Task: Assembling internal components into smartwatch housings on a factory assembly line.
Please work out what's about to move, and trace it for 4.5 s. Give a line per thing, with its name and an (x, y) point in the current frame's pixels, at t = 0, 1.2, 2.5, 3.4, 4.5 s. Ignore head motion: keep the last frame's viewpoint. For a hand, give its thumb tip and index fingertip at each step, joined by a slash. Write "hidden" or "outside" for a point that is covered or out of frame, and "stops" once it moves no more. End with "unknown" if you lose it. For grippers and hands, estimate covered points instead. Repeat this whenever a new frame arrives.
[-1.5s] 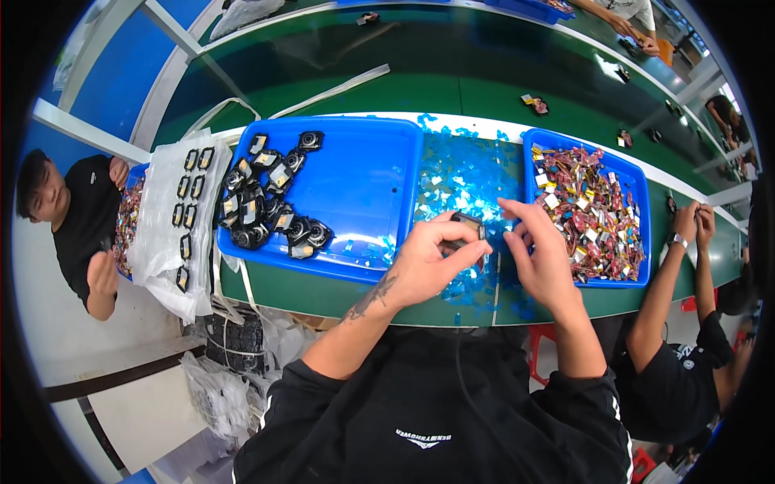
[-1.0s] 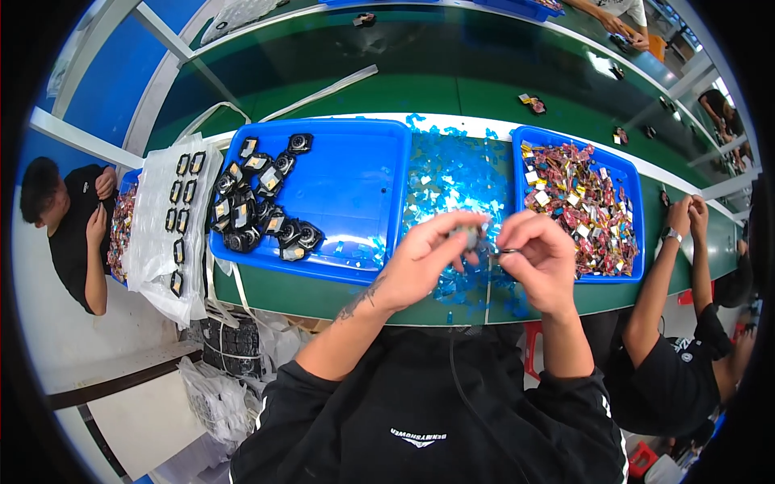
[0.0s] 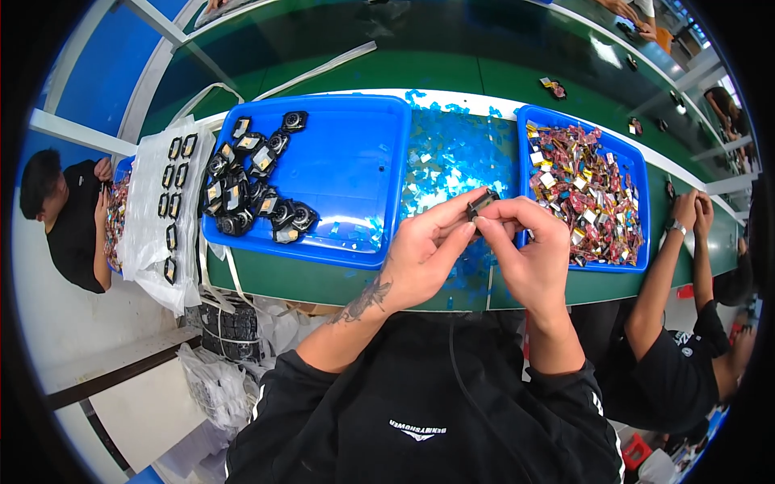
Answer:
black smartwatch housing: (482, 203) (471, 221) (465, 240) (478, 77) (535, 79)
red circuit board with battery: (480, 221) (486, 254) (477, 245) (469, 72) (535, 85)
left hand: (470, 229)/(478, 191) (469, 246)/(482, 222) (467, 254)/(480, 217) (302, 142)/(311, 122) (455, 198)/(463, 182)
right hand: (485, 222)/(488, 215) (501, 246)/(501, 237) (480, 245)/(499, 216) (462, 84)/(478, 69) (572, 198)/(576, 189)

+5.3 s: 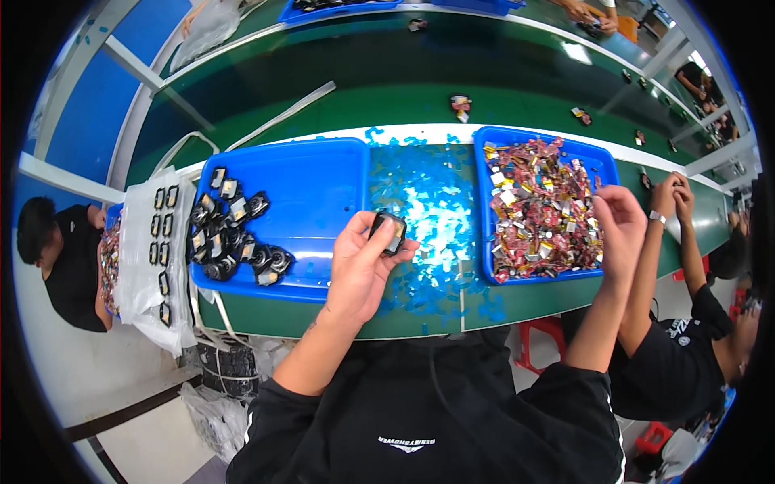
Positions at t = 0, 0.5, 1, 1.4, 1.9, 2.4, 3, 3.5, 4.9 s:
black smartwatch housing: (387, 232) (420, 227) (411, 242) (398, 251) (406, 244) (413, 254) (416, 263) (409, 252) (413, 278)
red circuit board with battery: (597, 194) (519, 260) (442, 248) (422, 259) (396, 268) (405, 273) (400, 283) (408, 279) (416, 279)
left hand: (394, 225)/(388, 220) (463, 243)/(468, 212) (460, 250)/(465, 243) (447, 255)/(456, 244) (430, 232)/(434, 209) (438, 262)/(443, 224) (432, 271)/(440, 235) (424, 257)/(425, 216) (438, 288)/(440, 256)
right hand: (592, 199)/(595, 191) (544, 236)/(552, 231) (487, 245)/(490, 240) (470, 241)/(467, 223) (451, 250)/(453, 237) (451, 254)/(454, 249) (451, 263)/(464, 265) (461, 274)/(467, 249) (457, 276)/(467, 256)

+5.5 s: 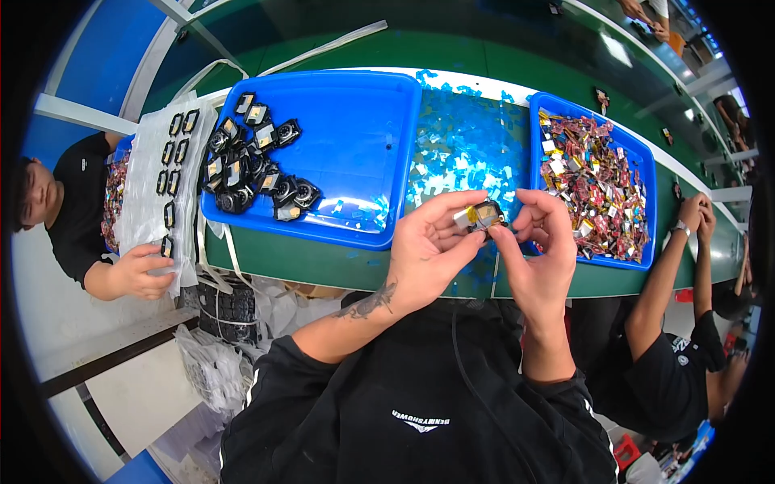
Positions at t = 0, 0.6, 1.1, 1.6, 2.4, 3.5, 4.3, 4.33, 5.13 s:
black smartwatch housing: (486, 215) (482, 200) (495, 62) (585, 86) stops
red circuit board with battery: (475, 219) (468, 209) (487, 58) (581, 81) stops
black smartwatch housing: hidden hidden hidden (412, 156) (483, 183) (449, 175) (477, 186) (478, 187) (472, 198)
red circuit board with battery: hidden hidden hidden hidden (522, 207) (517, 204) (472, 207) (473, 207) (490, 228)
left hand: (481, 237)/(483, 193) (457, 226)/(447, 171) (287, 189)/(286, 172) (406, 162)/(406, 151) (509, 221)/(505, 209) (466, 191)/(473, 158) (472, 217)/(482, 171) (471, 218)/(482, 172) (473, 226)/(492, 206)
right hand: (499, 228)/(519, 196) (488, 207)/(491, 168) (506, 64)/(519, 55) (561, 148)/(563, 138) (519, 201)/(521, 194) (515, 217)/(521, 199) (484, 206)/(488, 195) (484, 206)/(488, 196) (504, 231)/(508, 221)

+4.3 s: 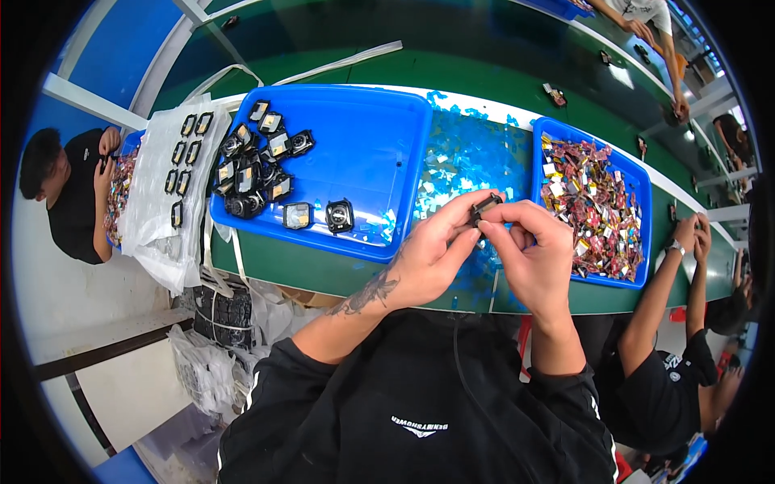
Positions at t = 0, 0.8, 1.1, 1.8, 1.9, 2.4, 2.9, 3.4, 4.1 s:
black smartwatch housing: (487, 207) (482, 217) (477, 231) (482, 229) (482, 229) (474, 225) (492, 89) (509, 92) (509, 92)
red circuit board with battery: (481, 225) (496, 245) (494, 253) (469, 241) (468, 242) (451, 237) (489, 81) (542, 96) (542, 96)
black smartwatch housing: (340, 217) (340, 217) (340, 217) (340, 217) (340, 217) (340, 217) (343, 221) (463, 212) (492, 223)
left hand: (476, 235)/(487, 192) (477, 243)/(496, 225) (475, 257)/(486, 244) (477, 252)/(489, 213) (477, 251)/(486, 207) (471, 242)/(463, 198) (345, 233)/(333, 209) (451, 228)/(462, 223) (485, 220)/(485, 193)
right hand: (488, 225)/(492, 215) (506, 249)/(510, 239) (496, 258)/(508, 241) (491, 247)/(512, 221) (493, 245)/(513, 217) (475, 241)/(489, 204) (493, 92)/(510, 75) (475, 202)/(466, 199) (589, 209)/(595, 205)

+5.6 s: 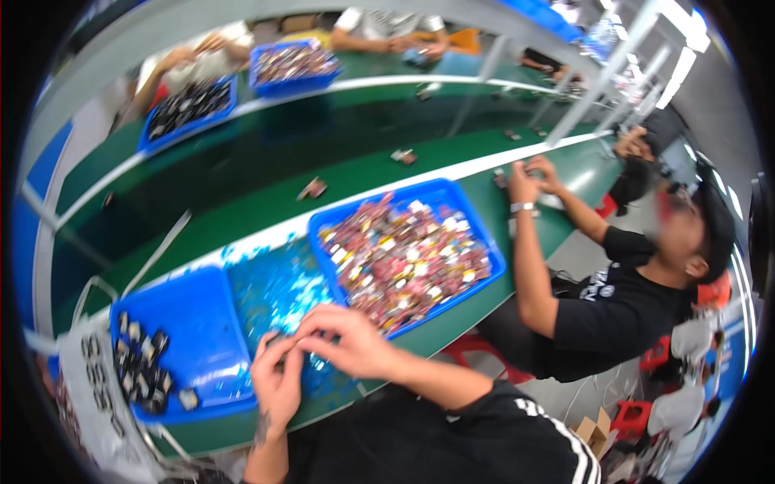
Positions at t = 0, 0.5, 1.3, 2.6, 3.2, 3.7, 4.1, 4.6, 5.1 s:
black smartwatch housing: (279, 345) (291, 330) (288, 328) (313, 334) (308, 332) (309, 349) (316, 362) (327, 348) (327, 338)
red circuit board with battery: (297, 341) (312, 339) (311, 341) (324, 343) (344, 344) (339, 355) (342, 358) (346, 360) (339, 352)
left hand: (300, 351)/(298, 340) (282, 324)/(282, 323) (289, 326)/(280, 315) (316, 349)/(314, 321) (315, 353)/(320, 335) (325, 366)/(322, 351) (328, 372)/(327, 362) (337, 365)/(336, 345) (329, 361)/(323, 334)
right hand: (306, 343)/(303, 337) (309, 348)/(307, 342) (324, 340)/(318, 334) (324, 339)/(334, 334) (347, 352)/(349, 338) (346, 346)/(345, 335) (345, 353)/(345, 329) (345, 356)/(347, 332) (337, 350)/(346, 327)

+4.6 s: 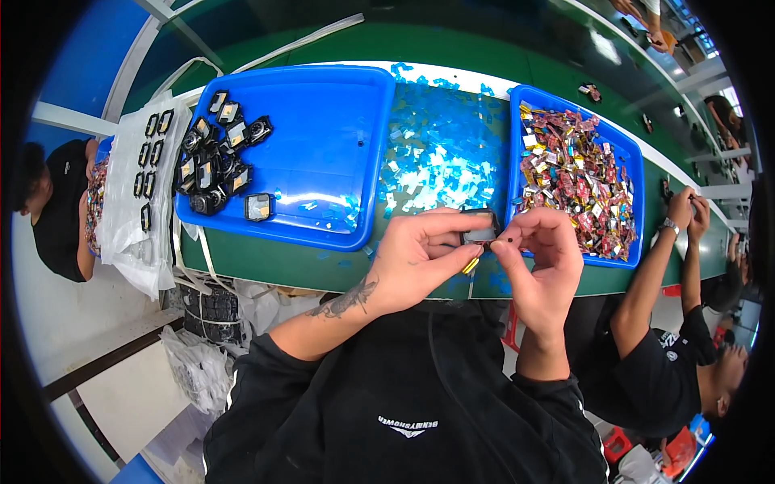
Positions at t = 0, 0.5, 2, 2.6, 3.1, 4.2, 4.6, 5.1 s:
black smartwatch housing: (480, 226) (481, 215) (534, 50) stops
red circuit board with battery: (484, 250) (480, 237) (525, 46) stops
red circuit board with battery: hidden hidden hidden hidden hidden (464, 206) (522, 214) (469, 250)
pile of black smartwatch housings: (218, 155) (218, 155) (233, 147) (281, 163) (328, 150) (295, 167) stops
left hand: (475, 251)/(487, 228) (468, 242)/(480, 208) (308, 138)/(284, 112) (246, 173)/(225, 146) (318, 163)/(310, 129) (458, 191)/(469, 196) (368, 141)/(352, 124) (460, 219)/(469, 178)
right hand: (493, 246)/(515, 221) (483, 233)/(510, 215) (543, 68)/(547, 52) (604, 212)/(609, 201) (596, 202)/(599, 197) (483, 195)/(480, 172) (518, 212)/(513, 202) (467, 219)/(462, 206)

